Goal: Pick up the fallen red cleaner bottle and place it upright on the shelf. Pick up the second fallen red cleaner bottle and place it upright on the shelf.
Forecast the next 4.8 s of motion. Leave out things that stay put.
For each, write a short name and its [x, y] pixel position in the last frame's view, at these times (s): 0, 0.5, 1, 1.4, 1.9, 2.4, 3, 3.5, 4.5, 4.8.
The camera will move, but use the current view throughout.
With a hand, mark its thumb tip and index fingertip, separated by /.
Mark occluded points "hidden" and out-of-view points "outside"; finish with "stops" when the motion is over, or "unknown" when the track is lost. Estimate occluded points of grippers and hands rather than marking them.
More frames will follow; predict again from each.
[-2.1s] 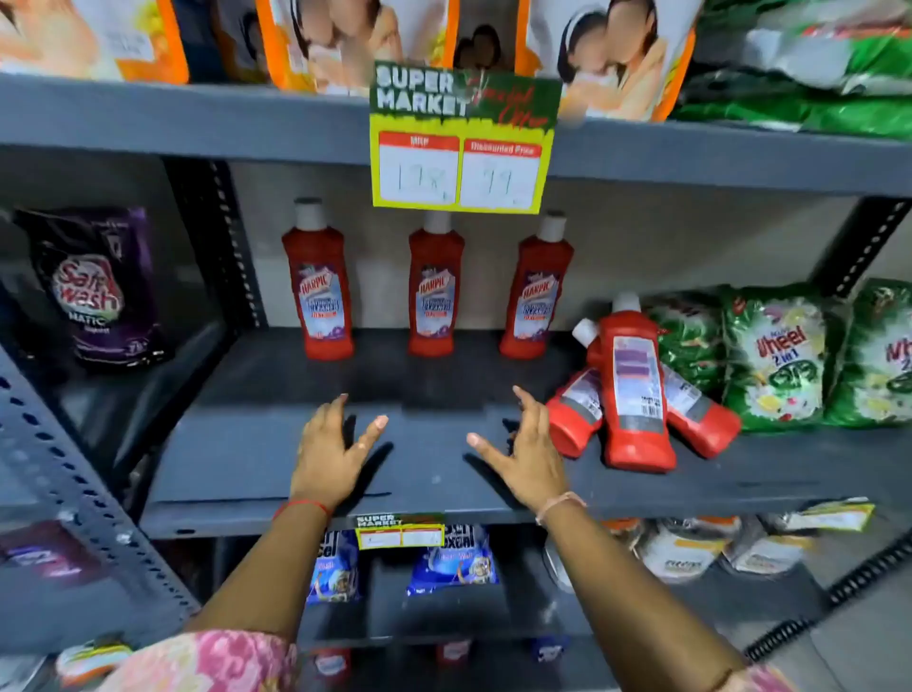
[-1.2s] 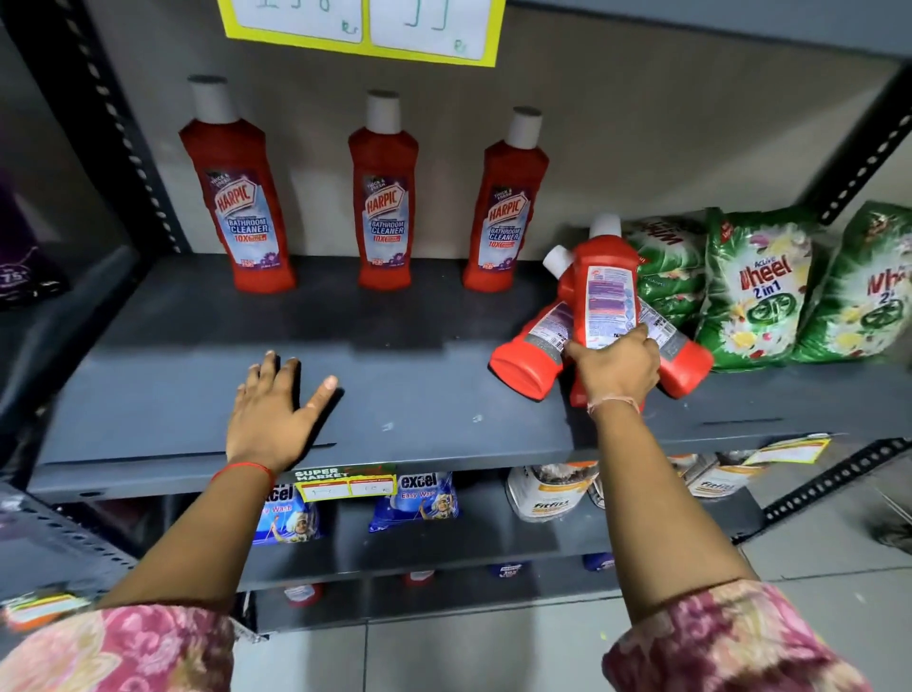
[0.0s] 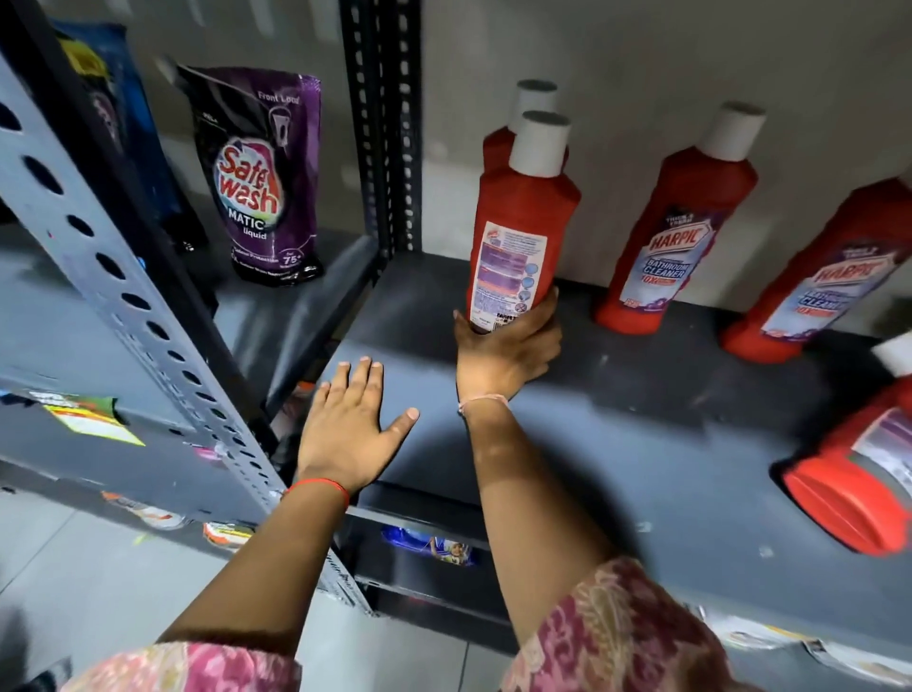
red Harpic cleaner bottle: [513, 243] [505, 248] [501, 255] [501, 251] [504, 258] stops
red Harpic cleaner bottle: [901, 365] [901, 365] [901, 365] [901, 365] [901, 365] outside outside [763, 295] [710, 286] [684, 287]
left hand: [411, 404]/[374, 354] [411, 404]/[374, 354] [410, 404]/[374, 354] [410, 405]/[375, 356] [490, 434]/[445, 381] [653, 483]/[594, 413] [644, 477]/[592, 406] [501, 444]/[465, 380] stops
right hand: [450, 313]/[551, 294] [444, 339]/[541, 299] [473, 365]/[496, 325] [484, 352]/[498, 316] [648, 416]/[710, 368] outside outside [638, 315]/[776, 316] [605, 374]/[666, 369] [631, 391]/[651, 357]

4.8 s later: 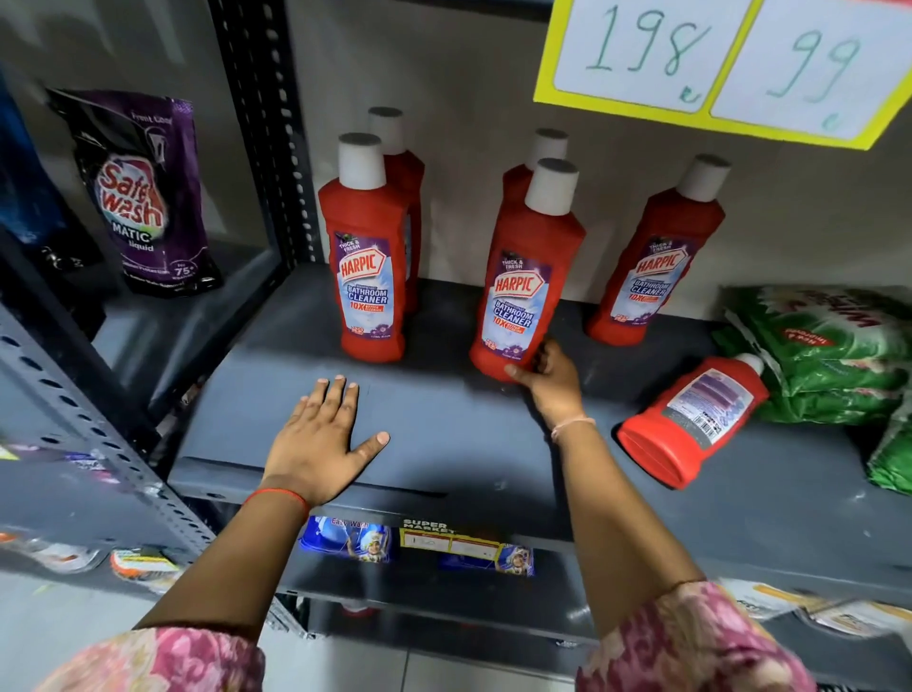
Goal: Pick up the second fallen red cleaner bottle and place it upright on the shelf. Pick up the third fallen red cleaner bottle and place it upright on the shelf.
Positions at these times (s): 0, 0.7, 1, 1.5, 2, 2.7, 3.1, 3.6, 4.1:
red Harpic cleaner bottle: [698, 415] [698, 415] [698, 415] [703, 413] [693, 317] [693, 307] [685, 317] [682, 308] [708, 376]
left hand: [384, 427]/[350, 374] [385, 427]/[353, 375] [391, 428]/[353, 380] [467, 437]/[420, 383] [460, 439]/[417, 384] [469, 434]/[423, 379] [470, 433]/[424, 379] [469, 435]/[424, 381] [465, 439]/[421, 386]
right hand: [502, 374]/[520, 343] [506, 371]/[520, 341] [564, 382]/[634, 337] [653, 390]/[760, 421] [619, 354]/[728, 333] [616, 376]/[690, 352] [623, 399]/[655, 371] [646, 401]/[651, 366] [667, 491]/[664, 441]

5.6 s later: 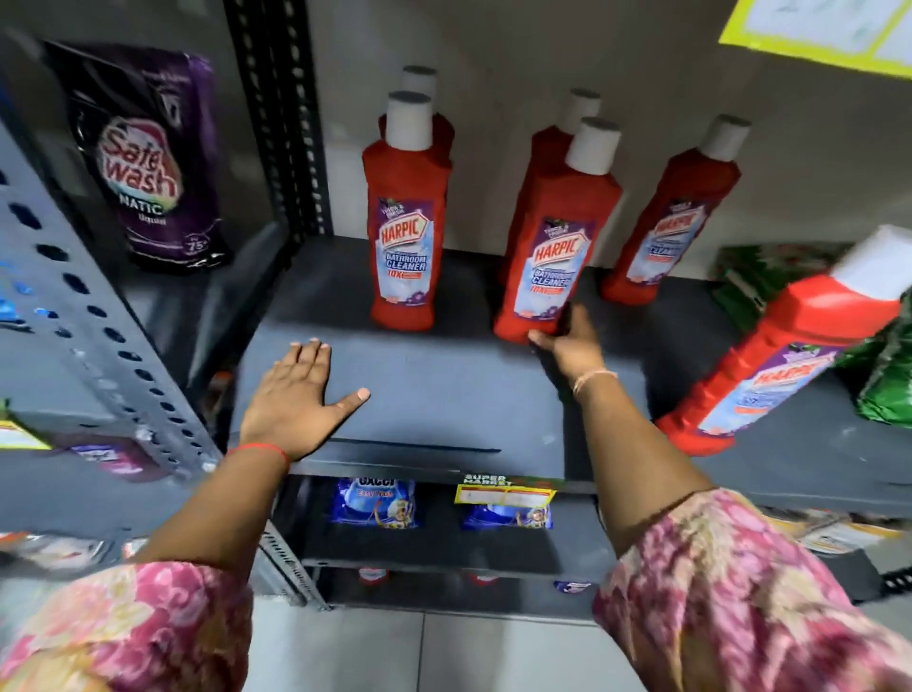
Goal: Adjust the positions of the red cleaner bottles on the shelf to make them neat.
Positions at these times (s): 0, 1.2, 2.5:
red Harpic cleaner bottle: [405, 221] [405, 221] [380, 292]
red Harpic cleaner bottle: [557, 243] [583, 320] [583, 320]
left hand: [363, 387]/[321, 339] [349, 389]/[317, 345] [318, 380]/[295, 343]
right hand: [523, 340]/[548, 308] [545, 419]/[602, 376] [374, 407]/[397, 360]

